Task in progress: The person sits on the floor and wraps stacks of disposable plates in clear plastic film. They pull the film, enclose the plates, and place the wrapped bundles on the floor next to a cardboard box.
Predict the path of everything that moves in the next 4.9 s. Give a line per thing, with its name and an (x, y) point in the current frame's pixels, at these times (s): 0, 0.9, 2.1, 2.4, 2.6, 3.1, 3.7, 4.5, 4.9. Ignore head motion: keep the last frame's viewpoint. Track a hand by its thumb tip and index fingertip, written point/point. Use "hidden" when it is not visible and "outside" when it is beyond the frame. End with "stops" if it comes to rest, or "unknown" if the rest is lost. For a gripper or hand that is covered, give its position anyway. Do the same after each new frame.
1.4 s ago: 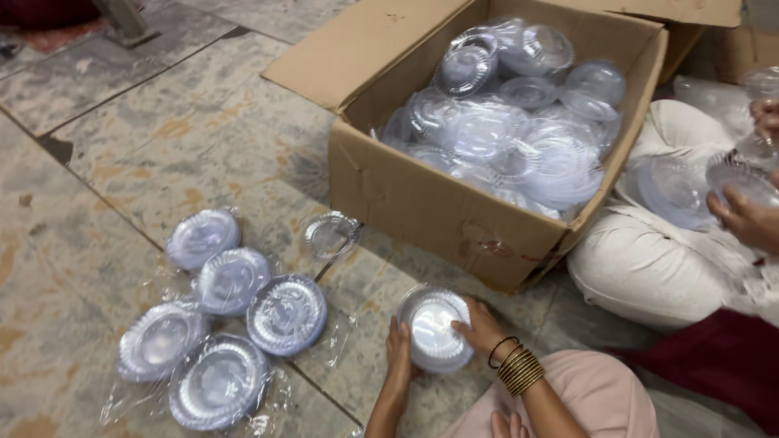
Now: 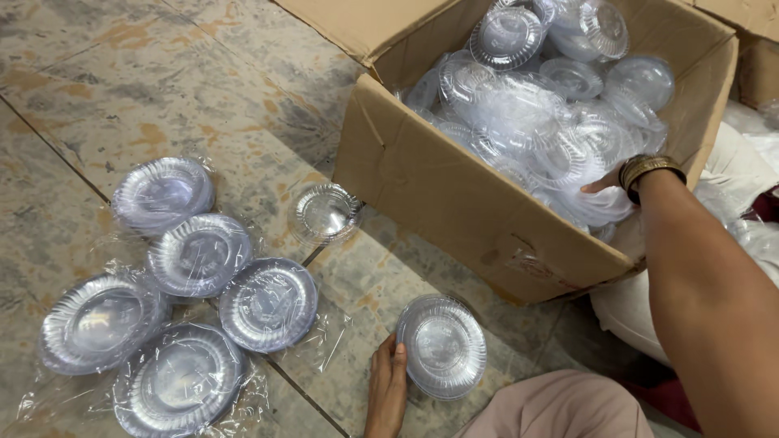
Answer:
small bunch of clear plastic plates: (593, 195) (515, 267) (332, 349) (337, 350) (344, 350) (386, 361) (349, 357) (376, 363) (329, 355)
left hand: (398, 346)/(395, 335) (382, 354)/(405, 316) (278, 383)/(301, 353) (273, 382)/(298, 352) (281, 381)/(313, 343) (328, 369)/(365, 344) (276, 382)/(310, 347) (317, 373)/(347, 339) (270, 389)/(304, 351)
right hand: (580, 201)/(596, 182) (543, 284)/(566, 239) (489, 316)/(497, 300) (496, 314)/(505, 295) (500, 312)/(507, 291) (433, 348)/(430, 329) (499, 313)/(502, 303) (446, 346)/(445, 341) (495, 316)/(493, 309)

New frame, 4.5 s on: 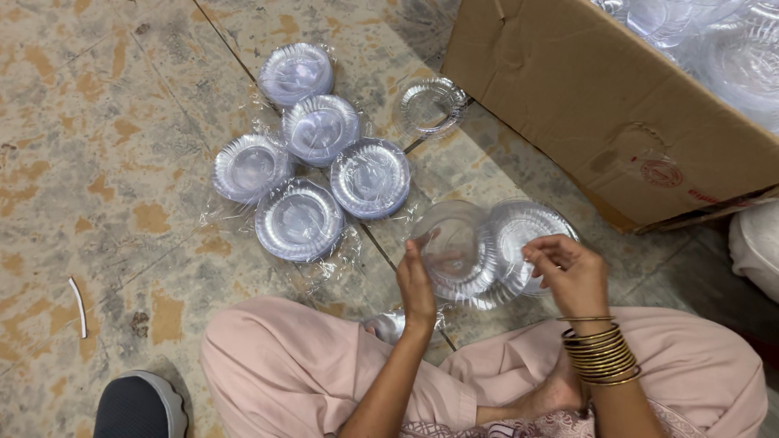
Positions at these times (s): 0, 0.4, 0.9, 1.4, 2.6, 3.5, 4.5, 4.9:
thick stack of clear plastic plates: (528, 246) (528, 246) (528, 246) (528, 246) (528, 246) (528, 246) (491, 249) (501, 239)
small bunch of clear plastic plates: (455, 251) (414, 235) (465, 251) (439, 243) (410, 238) hidden hidden hidden
left hand: (403, 238)/(433, 225) (363, 244)/(393, 227) (415, 243)/(446, 229) (391, 240)/(424, 228) (363, 243)/(392, 229) (419, 239)/(446, 231) (435, 217)/(463, 216) (441, 222)/(459, 208)
right hand: (529, 251)/(529, 248) (593, 235)/(592, 229) (515, 252)/(520, 234) (592, 236)/(599, 224) (597, 230)/(596, 230) (583, 235)/(575, 225) (508, 263)/(520, 216) (515, 242)/(534, 219)

